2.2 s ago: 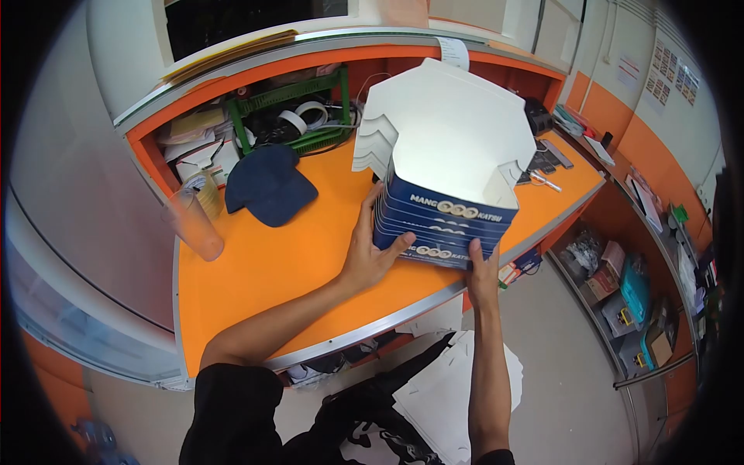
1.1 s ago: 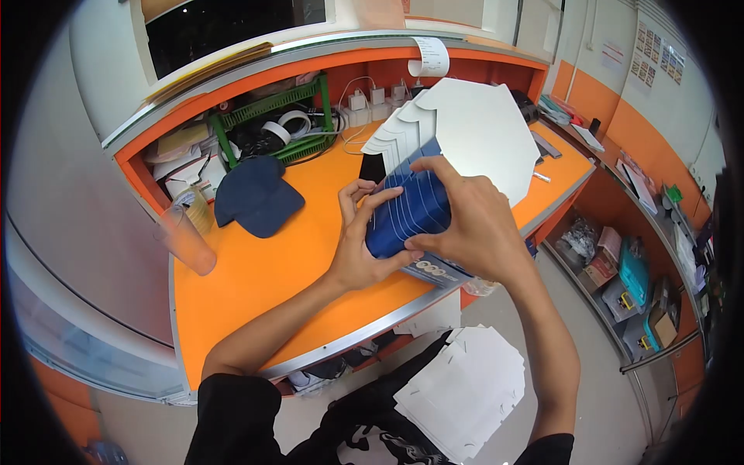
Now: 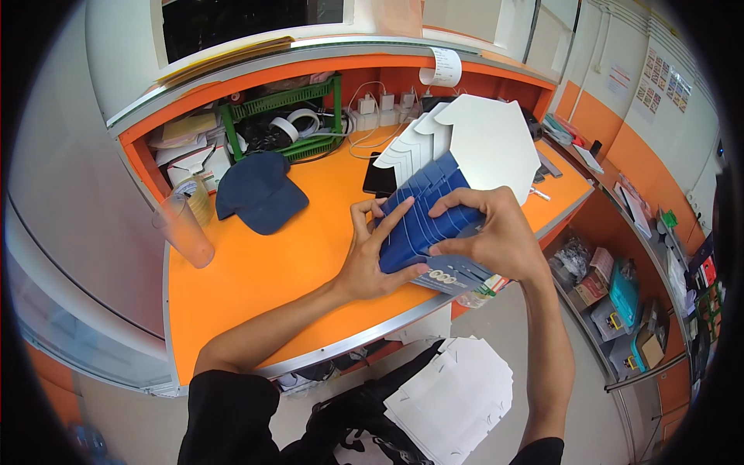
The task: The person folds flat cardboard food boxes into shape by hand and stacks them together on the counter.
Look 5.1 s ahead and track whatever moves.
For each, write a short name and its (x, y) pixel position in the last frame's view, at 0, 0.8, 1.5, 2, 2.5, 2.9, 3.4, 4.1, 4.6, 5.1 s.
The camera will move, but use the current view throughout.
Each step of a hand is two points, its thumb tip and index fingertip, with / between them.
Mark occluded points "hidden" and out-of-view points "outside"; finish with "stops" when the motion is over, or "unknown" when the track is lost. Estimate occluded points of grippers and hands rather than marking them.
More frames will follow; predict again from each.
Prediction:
stack of folded blue and white food boxes: (453, 194) (454, 195) (452, 190) (444, 194) (468, 197) (464, 191) (466, 193) (463, 204) (459, 204) (483, 209)
left hand: (427, 273)/(407, 199) (431, 285)/(393, 197) (414, 273)/(384, 193) (403, 271)/(387, 207) (452, 267)/(457, 188) (460, 265)/(463, 245) (447, 268)/(456, 241) (439, 263)/(446, 240) (436, 259)/(439, 240) (462, 251)/(463, 225)
right hand: (438, 250)/(439, 220) (435, 226)/(444, 180) (471, 247)/(467, 191) (488, 259)/(476, 238) (463, 282)/(507, 224) (451, 281)/(490, 212) (455, 284)/(488, 224) (474, 248)/(469, 246) (474, 248)/(468, 260) (476, 278)/(505, 227)

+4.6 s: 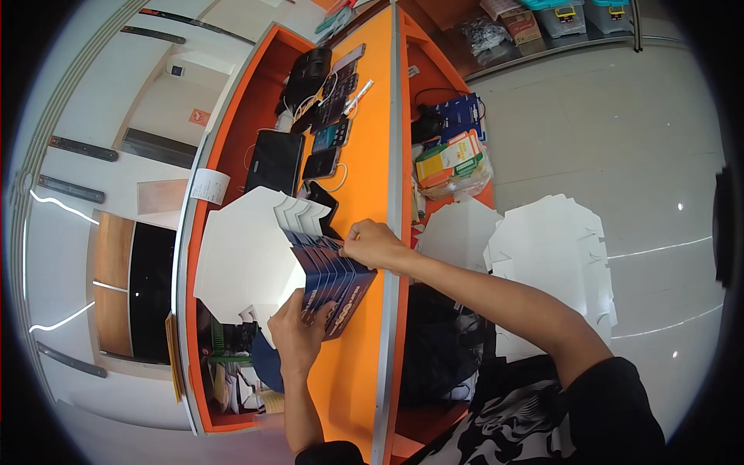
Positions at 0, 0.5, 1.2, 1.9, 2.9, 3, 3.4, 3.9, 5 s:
stack of folded blue and white food boxes: (286, 267) (274, 273) (268, 277) (276, 275) (290, 273) (290, 273) (280, 283) (289, 283) (277, 292)
left hand: (330, 305)/(308, 302) (303, 309)/(277, 305) (318, 314)/(261, 302) (326, 323)/(270, 302) (261, 373)/(261, 363) (274, 361)/(284, 342) (278, 358)/(294, 323) (319, 356)/(313, 336) (318, 364)/(311, 337)
right hand: (347, 248)/(357, 259) (334, 305)/(324, 218) (337, 305)/(319, 232) (351, 313)/(328, 237) (367, 284)/(378, 262) (367, 285)/(379, 265) (366, 287)/(368, 263) (372, 277)/(374, 259) (366, 286)/(367, 264)

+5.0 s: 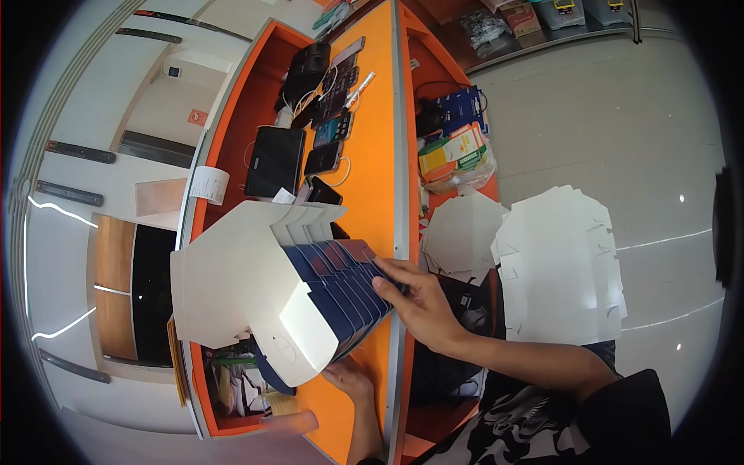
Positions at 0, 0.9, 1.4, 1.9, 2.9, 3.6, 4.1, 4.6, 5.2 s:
stack of folded blue and white food boxes: (281, 291) (296, 268) stops
flat white and blue cardboard box blank: (559, 266) (559, 266) (559, 266) (559, 266) (554, 276) (559, 272) (557, 252) (547, 251) (547, 272)
left hand: (326, 365)/(318, 337) (348, 332)/(314, 325) (359, 336)/(308, 333) (414, 381)/(350, 382) unknown
right hand: (376, 283)/(376, 259) (355, 312)/(344, 250) (370, 298)/(348, 237) (560, 251)/(563, 213) (613, 276)/(622, 257) (612, 279)/(623, 253) (607, 274)/(612, 247) (597, 277)/(603, 264) (604, 275)/(610, 254)

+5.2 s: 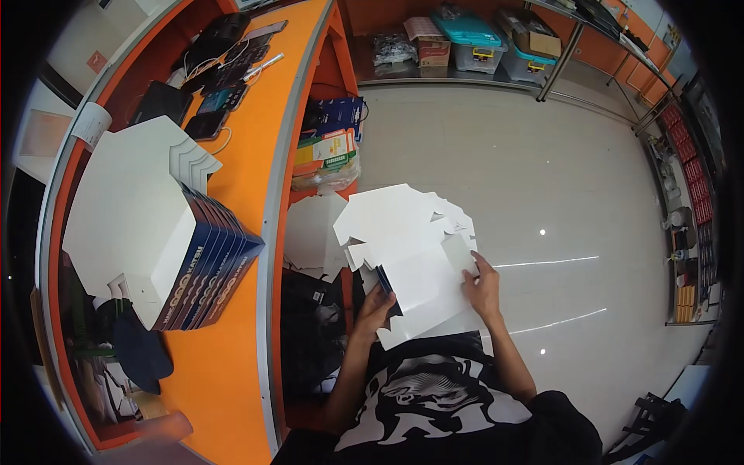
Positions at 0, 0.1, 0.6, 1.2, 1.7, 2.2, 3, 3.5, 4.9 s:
flat white and blue cardboard box blank: (409, 265) (407, 265) (426, 250) (400, 245) (409, 252) (404, 240) (408, 234) (409, 213) (398, 244)
left hand: (396, 292)/(394, 276) (392, 293)/(390, 275) (374, 296)/(372, 282) (387, 286)/(393, 263) (388, 277)/(395, 270) (435, 248)/(435, 240) (448, 259)/(457, 256) (449, 263)/(456, 262) (387, 281)/(391, 264)
right hand: (467, 270)/(473, 252) (468, 273)/(473, 255) (487, 262)/(490, 251) (456, 269)/(464, 258) (477, 274)/(486, 246) (463, 290)/(451, 265) (460, 295)/(457, 284) (454, 290)/(456, 277) (438, 305)/(458, 264)

